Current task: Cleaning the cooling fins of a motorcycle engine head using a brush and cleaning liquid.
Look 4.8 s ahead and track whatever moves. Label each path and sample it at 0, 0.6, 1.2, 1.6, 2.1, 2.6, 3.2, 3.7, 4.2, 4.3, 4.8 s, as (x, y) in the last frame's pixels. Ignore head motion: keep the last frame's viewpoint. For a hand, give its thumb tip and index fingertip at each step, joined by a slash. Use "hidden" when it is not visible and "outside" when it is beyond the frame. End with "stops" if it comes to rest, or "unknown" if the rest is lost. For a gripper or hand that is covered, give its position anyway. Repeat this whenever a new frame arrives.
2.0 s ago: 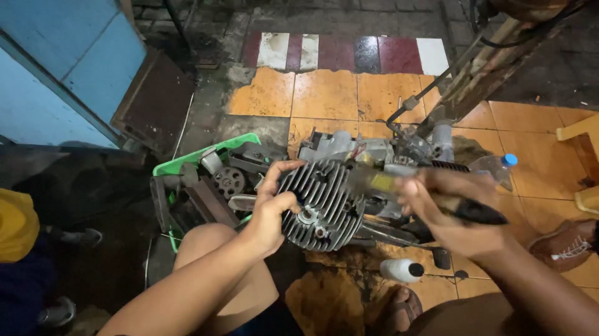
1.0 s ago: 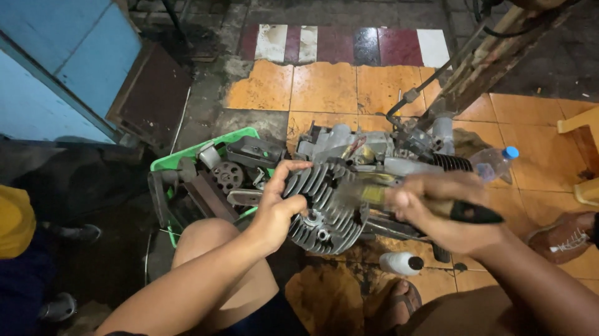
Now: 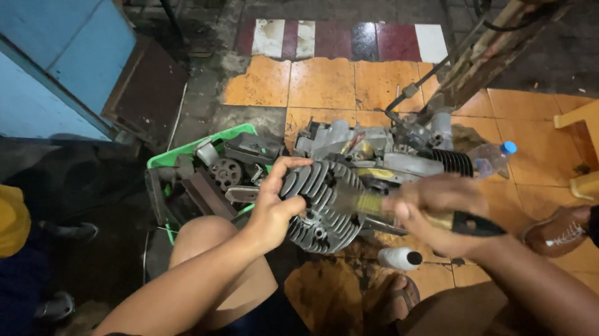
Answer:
finned metal cylinder head: (322, 206) (320, 204) (320, 203) (315, 199) (294, 193) (290, 199) (294, 194) (296, 196) (305, 216) (308, 218) (310, 219)
paintbrush with black-tipped handle: (418, 214) (423, 202) (411, 202) (356, 256) (332, 248) (344, 235) (358, 223) (371, 217) (409, 217) (416, 199) (430, 190)
left hand: (301, 211)/(310, 168) (301, 204)/(308, 166) (299, 198)/(307, 165) (297, 196)/(298, 164) (278, 195)/(266, 169) (281, 198)/(264, 174) (284, 195)/(263, 167) (281, 196)/(269, 169) (288, 218)/(296, 179) (290, 219)/(300, 181) (281, 223)/(297, 179)
right hand: (401, 202)/(394, 210) (408, 194)/(415, 205) (395, 198)/(392, 202) (343, 269)/(348, 253) (319, 257)/(320, 249) (328, 239)/(323, 245) (344, 211)/(337, 225) (354, 214)/(355, 225) (390, 209)/(388, 227) (395, 194)/(385, 202) (414, 174)/(398, 193)

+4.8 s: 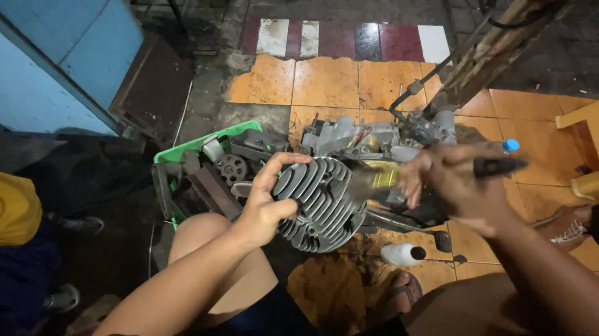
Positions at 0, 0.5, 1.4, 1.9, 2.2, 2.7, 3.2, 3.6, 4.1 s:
paintbrush with black-tipped handle: (436, 174) (445, 162) (395, 224) (392, 234) (392, 236) (393, 228) (399, 201) (397, 231) (396, 232)
right hand: (421, 158)/(405, 178) (433, 139)/(426, 165) (372, 229)/(364, 228) (362, 236)/(358, 234) (367, 239)/(357, 244) (375, 232)/(356, 234) (385, 199)/(372, 196) (377, 235)/(371, 236) (370, 234)/(365, 234)

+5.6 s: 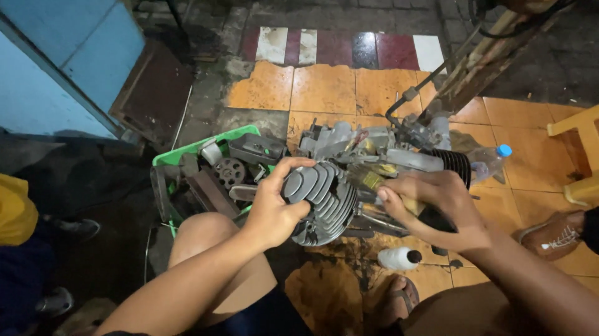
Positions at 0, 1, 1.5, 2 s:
finned metal cylinder head: (320, 203) (318, 204) (315, 194) (312, 194)
paintbrush with black-tipped handle: (402, 198) (403, 236) (397, 202) (400, 224)
left hand: (300, 207)/(313, 168) (300, 206)/(313, 165) (296, 202)/(302, 157) (294, 196)/(302, 159)
right hand: (384, 191)/(362, 191) (384, 228)/(375, 231) (378, 220)/(367, 216) (379, 215)/(378, 218)

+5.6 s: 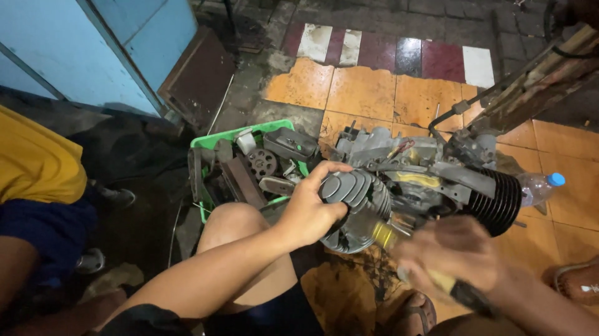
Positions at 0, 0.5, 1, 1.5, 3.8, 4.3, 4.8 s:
paintbrush with black-tipped handle: (421, 263) (421, 256) (435, 245) (444, 210) (434, 217) (432, 220) (454, 210)
right hand: (399, 256)/(395, 250) (399, 255)/(393, 249) (405, 233)/(418, 244) (424, 203)/(411, 210) (418, 221)/(405, 217) (417, 220)/(409, 217) (423, 196)/(419, 208)

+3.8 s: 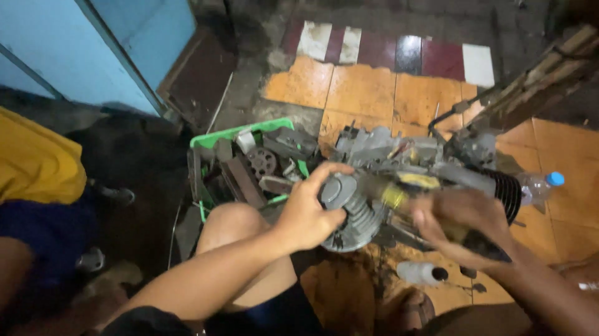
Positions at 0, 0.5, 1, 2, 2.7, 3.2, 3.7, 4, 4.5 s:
finned metal cylinder head: (351, 210) (352, 212) (357, 211) (367, 227) (359, 219) (354, 214) (359, 214) (362, 216) (369, 224)
paintbrush with black-tipped handle: (434, 220) (433, 222) (455, 213) (463, 201) (437, 227) (429, 243) (462, 208) (480, 193) (482, 183)
left hand: (339, 215)/(354, 180) (338, 211)/(352, 177) (338, 215)/(358, 179) (350, 226)/(363, 178) (343, 218)/(354, 180) (343, 210)/(349, 178) (339, 209)/(349, 176) (337, 213)/(353, 177) (342, 220)/(362, 182)
right hand: (418, 224)/(405, 220) (417, 222)/(409, 219) (424, 198)/(420, 210) (452, 190)/(433, 203) (426, 216)/(416, 218) (467, 254)/(400, 238) (450, 193)/(430, 199) (466, 176)/(442, 189) (478, 163)/(452, 185)

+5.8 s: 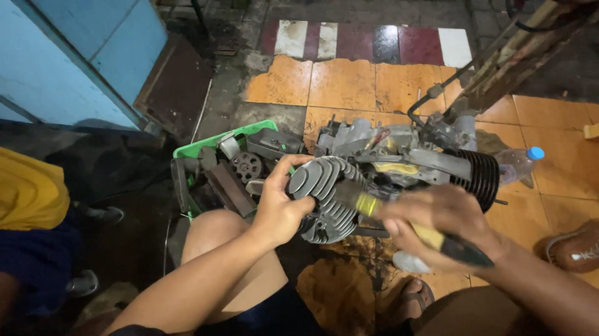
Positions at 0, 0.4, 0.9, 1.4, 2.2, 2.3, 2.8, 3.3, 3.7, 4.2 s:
paintbrush with black-tipped handle: (412, 227) (402, 208) (401, 195) (389, 203) (370, 237) (375, 213) (377, 229) (380, 221) (374, 229) (381, 213)
right hand: (394, 215)/(389, 223) (384, 211)/(373, 210) (381, 196)/(372, 199) (369, 215)/(355, 213) (350, 226)/(347, 227) (353, 215)/(353, 223) (372, 226)/(364, 226) (358, 221)/(347, 225) (351, 216)/(338, 230) (363, 211)/(349, 215)

